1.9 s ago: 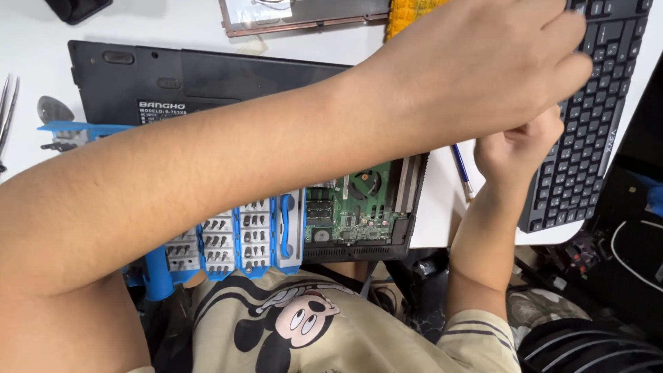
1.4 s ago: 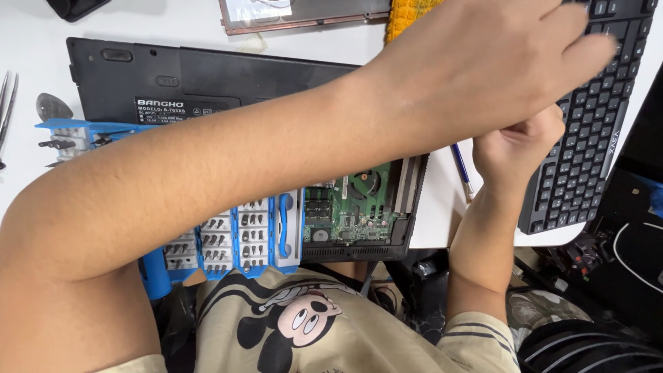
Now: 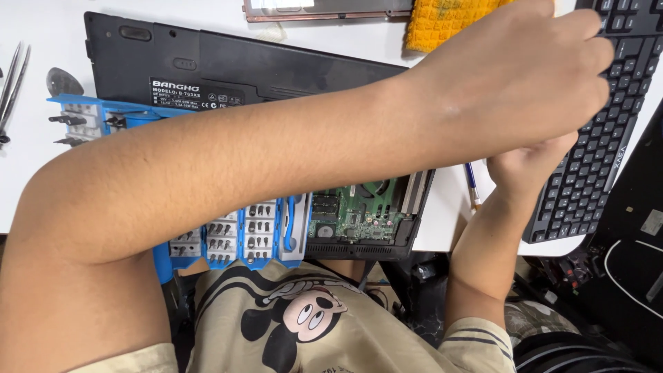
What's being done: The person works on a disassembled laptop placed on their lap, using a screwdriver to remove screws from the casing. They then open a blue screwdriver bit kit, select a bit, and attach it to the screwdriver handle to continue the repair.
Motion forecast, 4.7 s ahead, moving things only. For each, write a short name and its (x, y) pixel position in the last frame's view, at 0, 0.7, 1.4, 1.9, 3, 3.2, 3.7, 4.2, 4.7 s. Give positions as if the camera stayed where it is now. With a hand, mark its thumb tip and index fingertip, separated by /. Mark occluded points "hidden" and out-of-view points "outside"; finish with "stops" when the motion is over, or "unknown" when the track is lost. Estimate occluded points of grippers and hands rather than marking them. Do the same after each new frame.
green precision screwdriver: hidden (536, 102) hidden hidden hidden (554, 107) (534, 107) hidden hidden
left hand: (551, 75)/(545, 112) (505, 65)/(507, 76) (542, 56)/(554, 94) (568, 75)/(546, 123) (573, 74)/(568, 97) (534, 77)/(544, 80) (529, 69)/(554, 73) (557, 87)/(532, 119) (546, 84)/(535, 111)
right hand: (502, 103)/(512, 126) (491, 102)/(523, 81) (504, 101)/(520, 130) (509, 114)/(533, 157) (507, 121)/(524, 153) (504, 103)/(512, 120) (486, 98)/(510, 92) (504, 123)/(512, 145) (504, 117)/(510, 135)

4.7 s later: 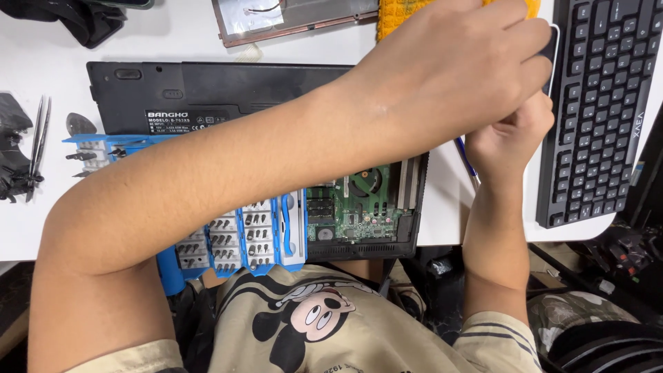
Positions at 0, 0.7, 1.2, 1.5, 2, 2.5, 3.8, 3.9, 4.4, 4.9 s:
left hand: (502, 57)/(496, 86) (505, 37)/(511, 69) (505, 52)/(517, 79) (507, 53)/(507, 81) (495, 55)/(489, 82) (488, 54)/(500, 76) (414, 58)/(430, 63) (396, 60)/(415, 70) (403, 64)/(409, 74) (471, 52)/(511, 47)
right hand: (488, 97)/(496, 115) (484, 93)/(498, 115) (477, 92)/(495, 112) (477, 92)/(494, 115) (457, 100)/(485, 113) (460, 84)/(477, 106) (441, 85)/(458, 68) (442, 83)/(458, 68) (449, 82)/(464, 70) (451, 85)/(465, 82)

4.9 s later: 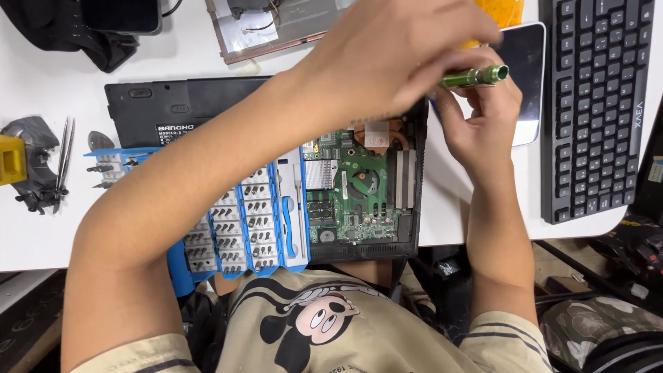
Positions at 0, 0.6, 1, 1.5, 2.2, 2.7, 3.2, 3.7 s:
green precision screwdriver: (468, 78) (472, 78) (474, 78) hidden hidden (473, 77) (463, 77) (446, 86)
left hand: (444, 50)/(479, 42) (463, 64)/(457, 77) (488, 90)/(472, 65) (477, 115)/(452, 88) (472, 85)/(488, 75) (484, 94)/(472, 67) (387, 98)/(373, 85) (228, 183)/(225, 177)
right hand: (435, 83)/(447, 79) (436, 89)/(449, 104) (455, 87)/(456, 96) (456, 90)/(452, 98) (448, 88)/(458, 100) (458, 89)/(455, 85) (425, 85)/(439, 73) (419, 89)/(422, 80)

